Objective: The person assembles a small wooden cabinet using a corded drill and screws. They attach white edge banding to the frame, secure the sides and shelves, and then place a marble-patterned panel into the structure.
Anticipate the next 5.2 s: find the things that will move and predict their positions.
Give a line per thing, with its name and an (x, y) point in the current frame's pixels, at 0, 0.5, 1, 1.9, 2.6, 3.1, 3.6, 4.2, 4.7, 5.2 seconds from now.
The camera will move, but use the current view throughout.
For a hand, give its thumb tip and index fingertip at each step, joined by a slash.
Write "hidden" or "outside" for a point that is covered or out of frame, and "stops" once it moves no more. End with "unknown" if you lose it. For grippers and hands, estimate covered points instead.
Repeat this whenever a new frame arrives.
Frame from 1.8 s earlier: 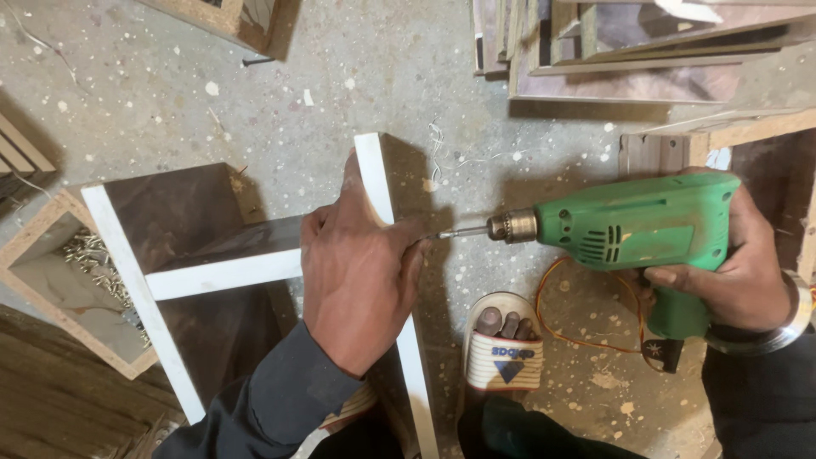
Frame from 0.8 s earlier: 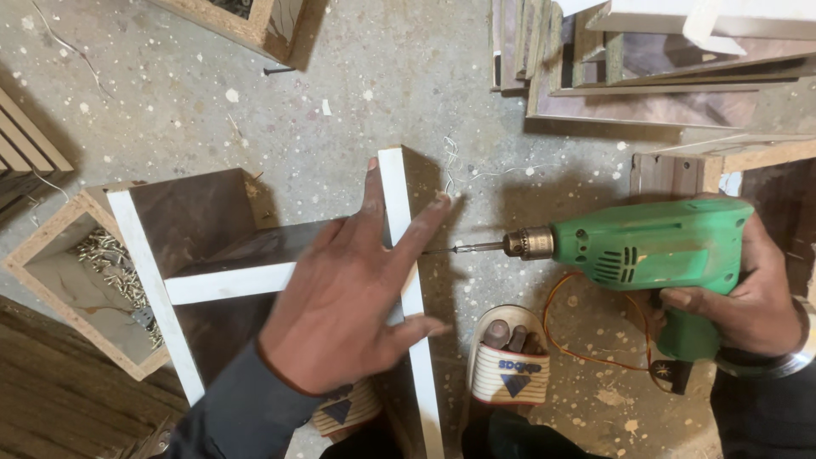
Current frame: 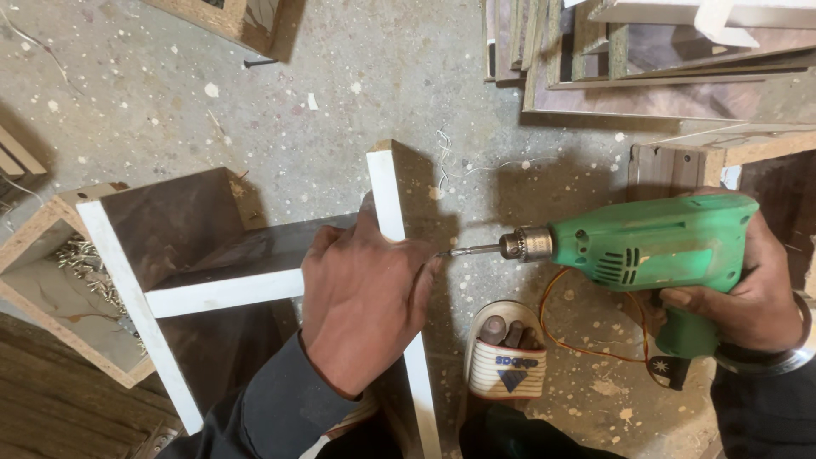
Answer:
green corded drill: (650, 246) (648, 244) (649, 241) (644, 243) (674, 266) (679, 292) (687, 287) (660, 243) (648, 245) (656, 253)
left hand: (427, 265)/(443, 237) (427, 267)/(430, 246) (429, 264)/(445, 232) (423, 272)/(431, 251) (410, 276)/(420, 244) (398, 278)/(387, 278) (411, 264)/(418, 248) (426, 264)/(421, 246) (426, 268)/(421, 252) (429, 271)/(421, 259)
right hand: (667, 287)/(693, 201) (665, 285)/(690, 197) (667, 284)/(692, 196) (668, 291)/(677, 191) (690, 303)/(740, 226) (699, 330)/(705, 265) (719, 333)/(734, 257) (683, 285)/(707, 205) (668, 283)/(701, 204) (670, 294)/(700, 212)

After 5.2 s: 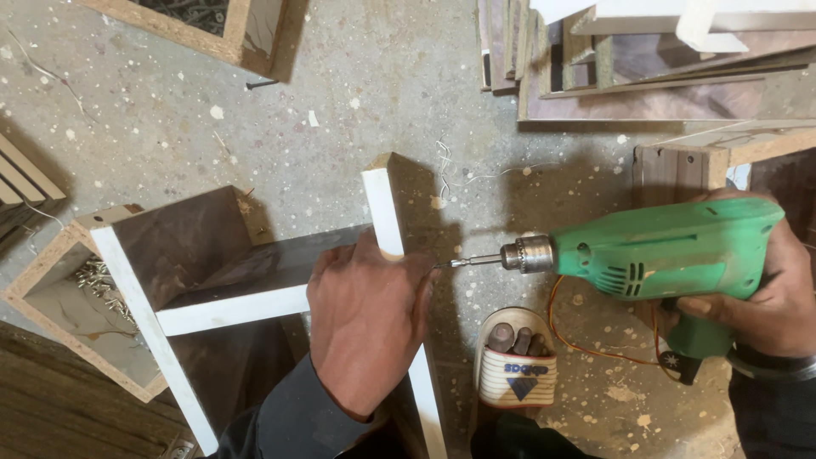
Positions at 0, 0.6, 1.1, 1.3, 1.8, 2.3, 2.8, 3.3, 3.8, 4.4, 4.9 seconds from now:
green corded drill: (663, 254) (662, 250) (653, 244) (647, 243) (650, 243) (646, 240) (642, 237) (652, 232) (663, 230) (635, 235) (630, 237)
H-shaped wooden cabinet frame with white edges: (270, 305) (271, 302) (272, 304) (270, 304) (271, 305) (271, 303) (269, 303) (240, 308) (252, 306) (258, 305) (261, 304)
left hand: (430, 280)/(422, 268) (431, 277)/(430, 264) (428, 280)/(426, 267) (426, 282)/(428, 267) (420, 284)/(435, 263) (416, 281)/(435, 257) (454, 288)/(439, 228) (364, 273)/(379, 190) (364, 248)/(395, 184) (371, 245)/(399, 183) (380, 246)/(410, 184)
right hand: (679, 296)/(706, 210) (678, 291)/(706, 208) (674, 289)/(683, 205) (681, 291)/(672, 213) (673, 292)/(669, 210) (675, 288)/(669, 205) (672, 288)/(667, 203) (695, 269)/(677, 190) (686, 259)/(676, 194) (647, 262)/(645, 192) (631, 277)/(621, 206)

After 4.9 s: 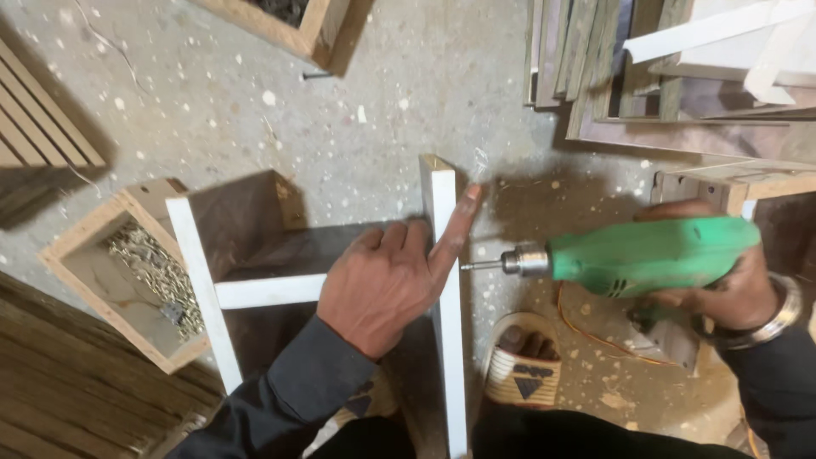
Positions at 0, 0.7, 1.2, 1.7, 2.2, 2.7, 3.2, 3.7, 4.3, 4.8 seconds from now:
green corded drill: (650, 256) (642, 241) (645, 251) (638, 245) (637, 239) (654, 231) (667, 260) (610, 256) (600, 244) (610, 256)
H-shaped wooden cabinet frame with white edges: (312, 288) (309, 251) (304, 249) (304, 261) (294, 266) (292, 257) (296, 255) (314, 245) (313, 246) (320, 249)
left hand: (422, 243)/(468, 189) (410, 232)/(476, 173) (393, 245)/(406, 216) (394, 252)/(401, 243) (384, 256)/(391, 247) (383, 247)/(388, 238) (399, 263)/(411, 219) (400, 238)/(402, 229) (403, 237)/(404, 227) (406, 235)/(409, 229)
right hand: (648, 293)/(645, 227) (647, 261)/(637, 188) (654, 271)/(647, 184) (654, 268)/(622, 195) (664, 265)/(637, 213) (682, 253)/(655, 192) (690, 282)/(651, 220) (621, 260)/(609, 226) (607, 254)/(654, 227) (441, 329)/(452, 232)

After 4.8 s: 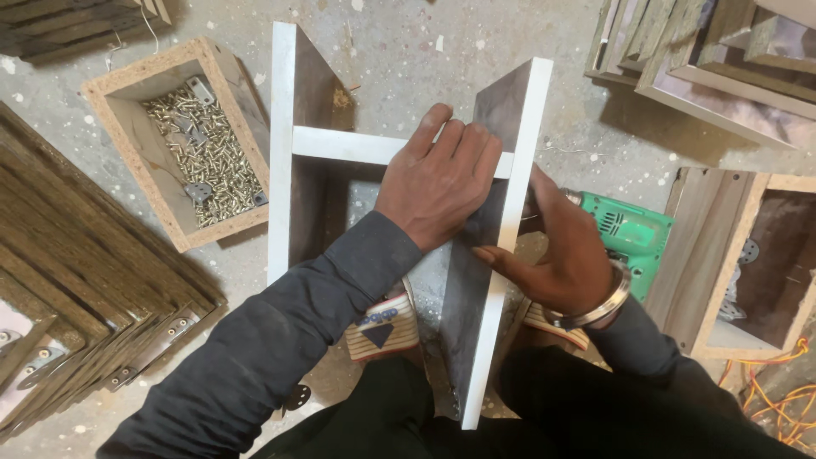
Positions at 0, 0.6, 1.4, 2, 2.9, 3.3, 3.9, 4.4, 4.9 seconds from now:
H-shaped wooden cabinet frame with white edges: (386, 150) (363, 142) (383, 144) (382, 150) (381, 152) (381, 152) (380, 150) (381, 151) (376, 157)
left hand: (473, 154)/(479, 147) (431, 169)/(464, 129) (472, 149)/(474, 137) (470, 158)/(469, 149) (464, 165)/(471, 151) (464, 168)/(473, 146) (456, 175)/(479, 135) (455, 172)/(477, 136) (452, 186)/(478, 142)
right hand: (482, 255)/(519, 157) (483, 233)/(511, 165) (498, 248)/(520, 179) (498, 163)/(528, 157) (499, 162)/(496, 151) (498, 163)/(497, 157) (503, 160)/(504, 147) (506, 163)/(513, 156) (611, 211)/(685, 176)

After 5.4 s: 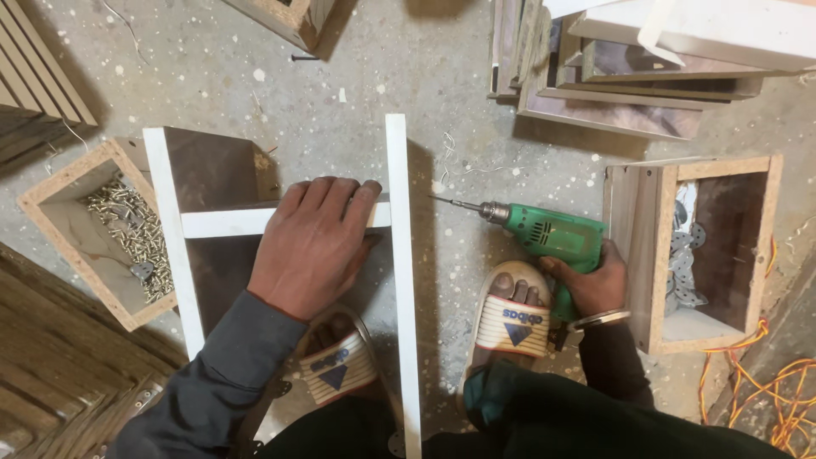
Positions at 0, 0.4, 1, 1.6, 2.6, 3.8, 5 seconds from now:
green corded drill: (556, 237) (570, 236) (576, 230) (576, 226) (583, 212) (584, 232) (626, 267)
H-shaped wooden cabinet frame with white edges: (268, 221) (267, 224) (269, 226) (269, 227) (275, 228) (277, 221) (284, 208)
black screw: (440, 198) (444, 211) (426, 218) (426, 212) (428, 209) (457, 235) hidden
left hand: (365, 234)/(368, 185) (352, 235)/(363, 193) (346, 236)/(357, 197) (346, 233)/(356, 202) (347, 240)/(359, 208) (363, 246)/(367, 184) (489, 237)/(483, 237)
right hand: (531, 240)/(565, 217) (563, 250)/(575, 212) (579, 266)/(596, 216) (578, 261)/(595, 212) (599, 246)/(594, 192) (603, 258)/(607, 218) (640, 315)/(622, 263)

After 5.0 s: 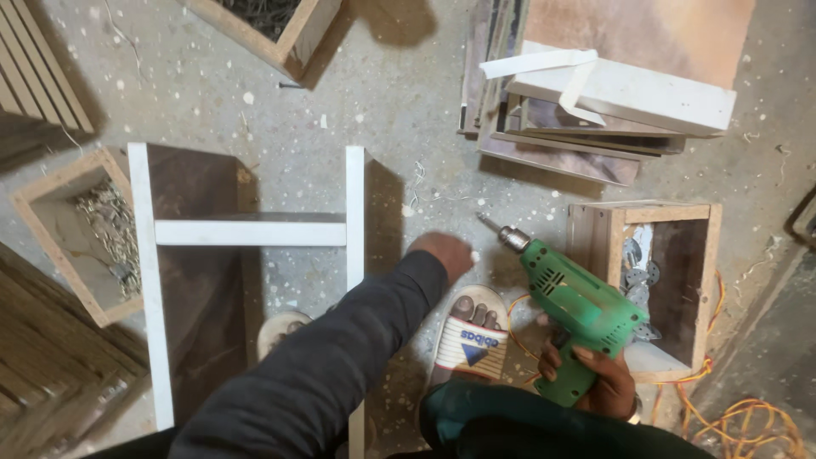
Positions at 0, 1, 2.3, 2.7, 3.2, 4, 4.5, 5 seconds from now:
green corded drill: (576, 302) (566, 254) (543, 230) (545, 230) (546, 232) (542, 229) stops
black screw: hidden (406, 216) (389, 214) (387, 215) (379, 217) (372, 215) stops
left hand: (459, 263)/(455, 262) (397, 216)/(412, 207) (392, 218)/(401, 208) (390, 218)/(408, 214) (382, 216)/(411, 206) (380, 211)/(407, 198) (377, 207)/(404, 200) (374, 212)/(403, 205)
right hand: (585, 349)/(576, 297) (597, 305)/(578, 247) (557, 270)/(542, 203) (556, 267)/(541, 200) (551, 272)/(538, 209) (550, 268)/(541, 199) (542, 259)/(524, 207) (547, 264)/(543, 195)

